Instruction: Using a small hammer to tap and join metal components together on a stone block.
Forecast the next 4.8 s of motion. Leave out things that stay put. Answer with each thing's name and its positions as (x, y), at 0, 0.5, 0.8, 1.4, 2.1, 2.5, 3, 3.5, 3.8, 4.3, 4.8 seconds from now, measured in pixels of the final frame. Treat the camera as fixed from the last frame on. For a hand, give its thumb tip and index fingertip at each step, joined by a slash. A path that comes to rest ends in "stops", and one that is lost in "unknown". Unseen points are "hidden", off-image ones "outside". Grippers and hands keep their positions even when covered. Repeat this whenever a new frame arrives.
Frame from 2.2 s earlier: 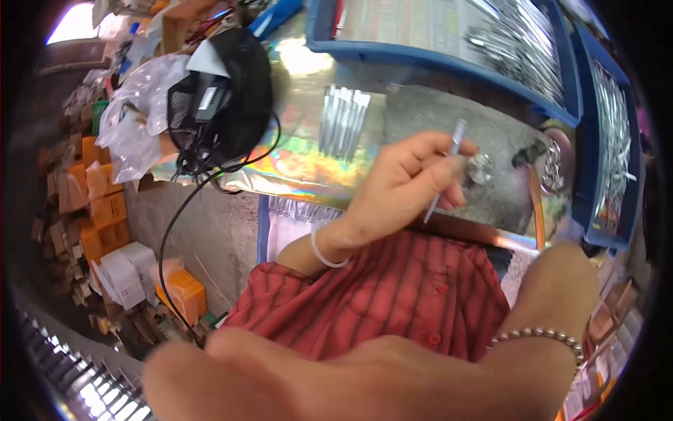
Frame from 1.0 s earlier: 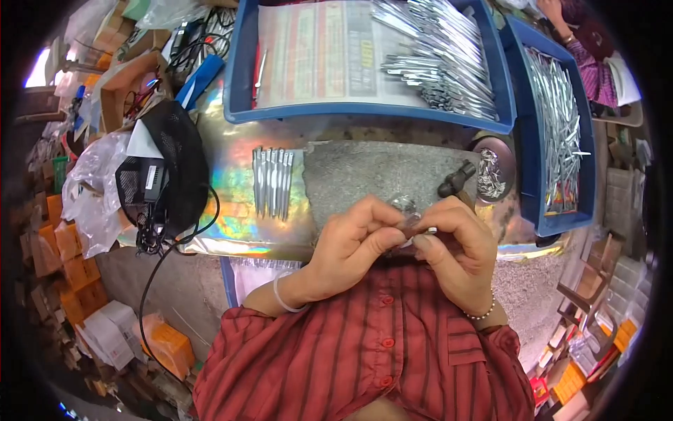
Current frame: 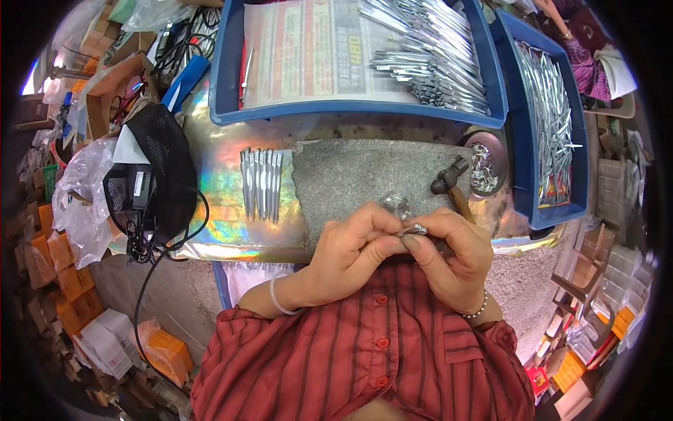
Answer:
slim silver compass leg: (406, 230) (396, 243) (395, 246) (404, 240) (450, 260) (444, 256) (433, 261) (434, 260) (434, 227) (381, 221) (407, 246)
silver compass leg with thumbscrew: (419, 229) (404, 238) (401, 246) (412, 242) (452, 260) (443, 255) (437, 259) (437, 259) (503, 240) (503, 225) (502, 212)
left hand: (399, 240)/(391, 231) (399, 249)/(393, 241) (407, 241)/(401, 231) (419, 215)/(412, 215) (476, 233)/(463, 240) (469, 228)/(458, 235) (466, 240)/(452, 241) (468, 239)/(453, 241) (441, 230)/(439, 213) (371, 213)/(356, 201) (393, 265)/(388, 253)
right hand: (409, 239)/(414, 224) (407, 229)/(412, 229) (411, 207)/(418, 216) (416, 185)/(422, 196) (482, 208)/(480, 223) (478, 206)/(476, 218) (477, 214)/(471, 220) (478, 214)/(471, 219) (541, 218)/(532, 213) (495, 216)/(502, 192) (411, 244)/(413, 237)

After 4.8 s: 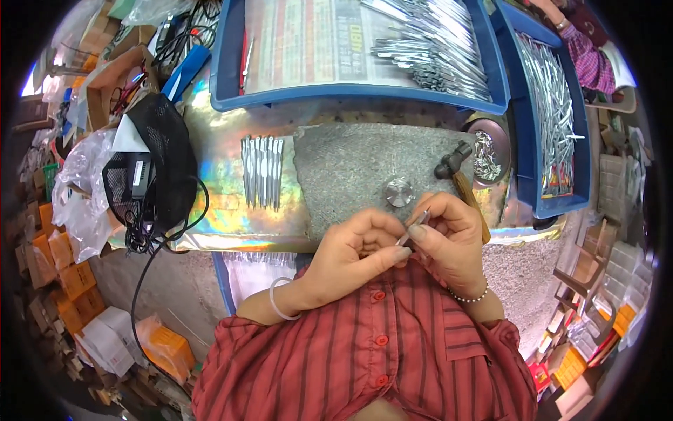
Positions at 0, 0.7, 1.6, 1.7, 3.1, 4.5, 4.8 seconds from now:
slim silver compass leg: (411, 230) (402, 243) (400, 236) (400, 237) (392, 243) hidden hidden
left hand: (397, 251)/(392, 239) (397, 252)/(396, 251) (403, 240)/(406, 242) (404, 240)/(405, 241) (394, 249)/(399, 245) (260, 159)/(249, 144) (254, 143)/(244, 129)
right hand: (415, 228)/(418, 221) (396, 216)/(400, 218) (401, 209)/(398, 208) (401, 210)/(398, 209) (393, 211)/(395, 214) (463, 195)/(464, 186) (466, 194)/(472, 174)

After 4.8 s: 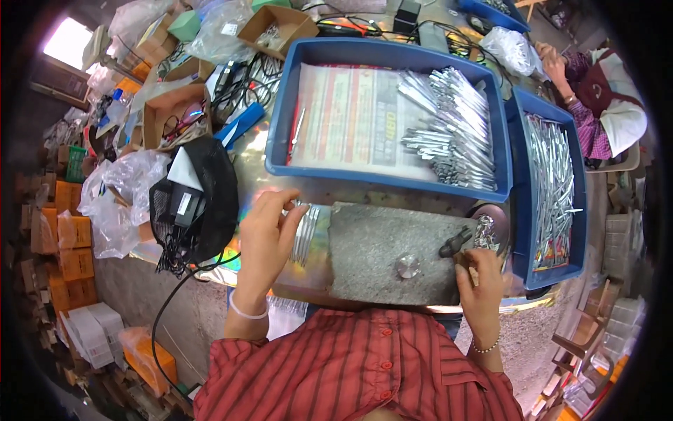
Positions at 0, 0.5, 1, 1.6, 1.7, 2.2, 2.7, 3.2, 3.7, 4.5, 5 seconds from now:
small ball-peen hammer with wooden handle: (461, 254) (461, 254) (469, 257) (505, 239) (500, 233) (498, 223) (499, 222) (513, 223) (504, 249) (452, 264) (448, 265)
slim silver compass leg: hidden hidden (412, 87) (382, 244) (373, 257) (380, 255) (379, 251) (377, 257) (370, 247) (385, 256) (376, 263)
left hand: (302, 208)/(296, 194) (411, 99)/(413, 93) (406, 86)/(405, 80) (372, 248)/(375, 240) (373, 263)/(377, 257) (386, 264)/(385, 254) (389, 266)/(388, 260) (391, 268)/(393, 262) (398, 266)/(405, 263) (399, 271)/(403, 269) (403, 283)/(400, 277)
right hand: (465, 269)/(472, 254) (456, 276)/(469, 253) (462, 277)/(473, 256) (496, 247)/(503, 237) (493, 241)/(499, 236) (496, 233)/(503, 233) (499, 235)/(506, 237) (504, 235)/(507, 232) (490, 254)/(494, 249) (419, 290)/(430, 274) (419, 290)/(423, 273)

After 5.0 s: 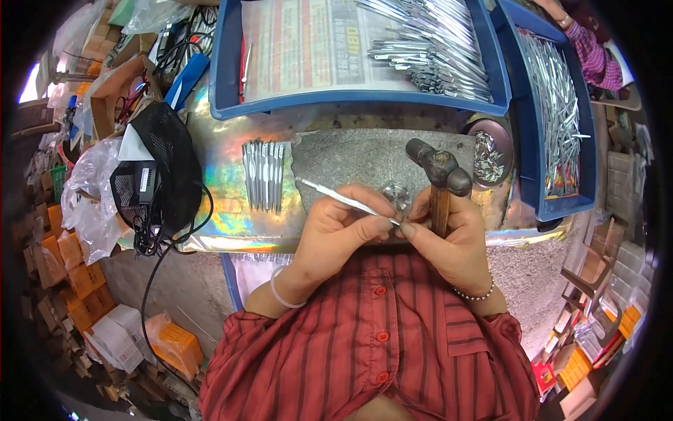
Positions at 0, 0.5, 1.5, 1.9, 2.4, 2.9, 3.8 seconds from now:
small ball-peen hammer with wooden handle: (440, 195) (444, 187) (450, 201) (448, 201) (447, 202) (445, 202) (485, 279)
slim silver compass leg: (349, 201) (344, 199) (348, 188) (351, 195) (351, 190) (374, 211) (414, 213)
left hand: (387, 222)/(383, 214) (362, 210)/(369, 205) (379, 202)/(380, 196) (381, 202)/(382, 200) (380, 200)/(380, 198) (383, 206)/(390, 203) (395, 212)/(403, 207)
right hand: (409, 229)/(412, 207) (427, 204)/(421, 188) (428, 217)/(431, 199) (429, 218)/(431, 200) (427, 219)/(431, 199) (427, 219)/(431, 199) (492, 291)/(505, 237)

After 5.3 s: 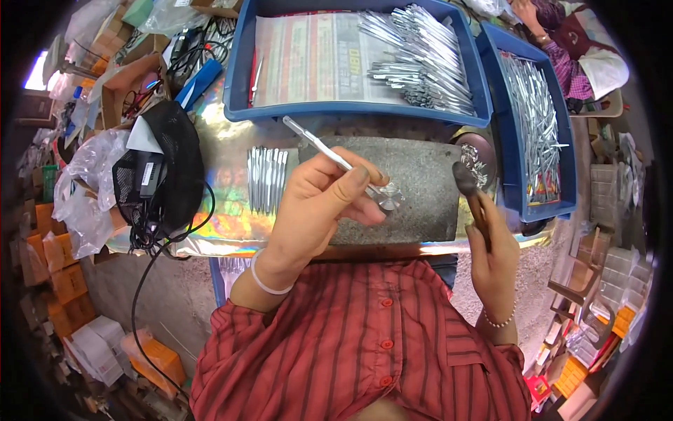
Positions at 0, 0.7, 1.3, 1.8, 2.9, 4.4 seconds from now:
small ball-peen hammer with wooden handle: (474, 202) (444, 181) stops
silver compass leg with thumbscrew: (501, 194) (501, 194) (497, 236) (415, 233) (404, 215) (421, 236)
slim silver compass leg: (332, 156) (367, 174) (377, 188) (405, 219) (395, 228) (420, 234)
left hand: (362, 171)/(373, 176) (385, 195)/(380, 171) (384, 206)/(384, 203) (396, 230)/(401, 214) (401, 234)/(394, 230) (446, 215)/(434, 214)
right hand: (475, 229)/(481, 196) (498, 195)/(508, 179) (519, 220)/(511, 219) (419, 230)/(420, 216) (407, 216)/(412, 218) (448, 188)/(449, 198)

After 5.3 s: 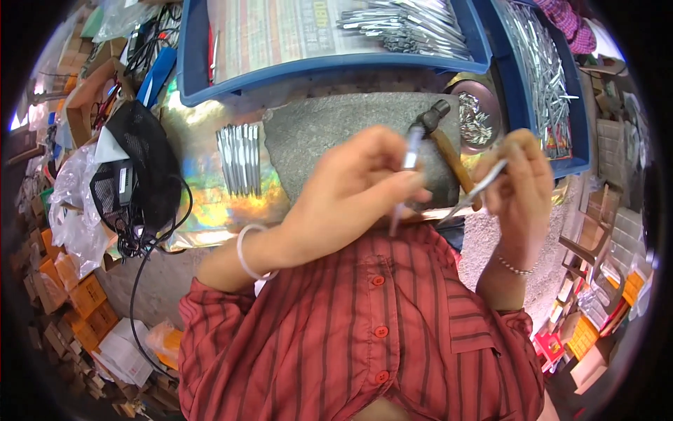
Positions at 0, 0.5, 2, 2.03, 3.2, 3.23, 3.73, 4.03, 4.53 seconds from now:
small ball-peen hammer with wooden handle: (444, 147) (444, 147) (465, 177) (468, 182) (461, 228) (468, 227) (455, 146) (451, 156) (451, 156)
silver compass leg with thumbscrew: (476, 191) (504, 144) hidden hidden (491, 176) (491, 176) (491, 176) (491, 176) hidden
slim silver compass leg: (406, 177) (319, 175) (393, 187) (393, 185) hidden hidden (297, 141) (319, 136) (348, 158)
left hand: (414, 183)/(411, 171) (333, 188)/(331, 181) (368, 187)/(381, 172) (368, 188)/(381, 171) (372, 179)/(377, 175) (365, 176)/(376, 170) (324, 161)/(336, 147) (341, 157)/(346, 131) (365, 185)/(368, 155)
right hand: (510, 141)/(500, 147) (502, 143)/(510, 132) (428, 211)/(434, 176) (419, 216)/(424, 180) (485, 266)/(484, 223) (487, 260)/(485, 219) (467, 178)/(473, 148) (503, 156)/(511, 136) (510, 171)/(516, 159)

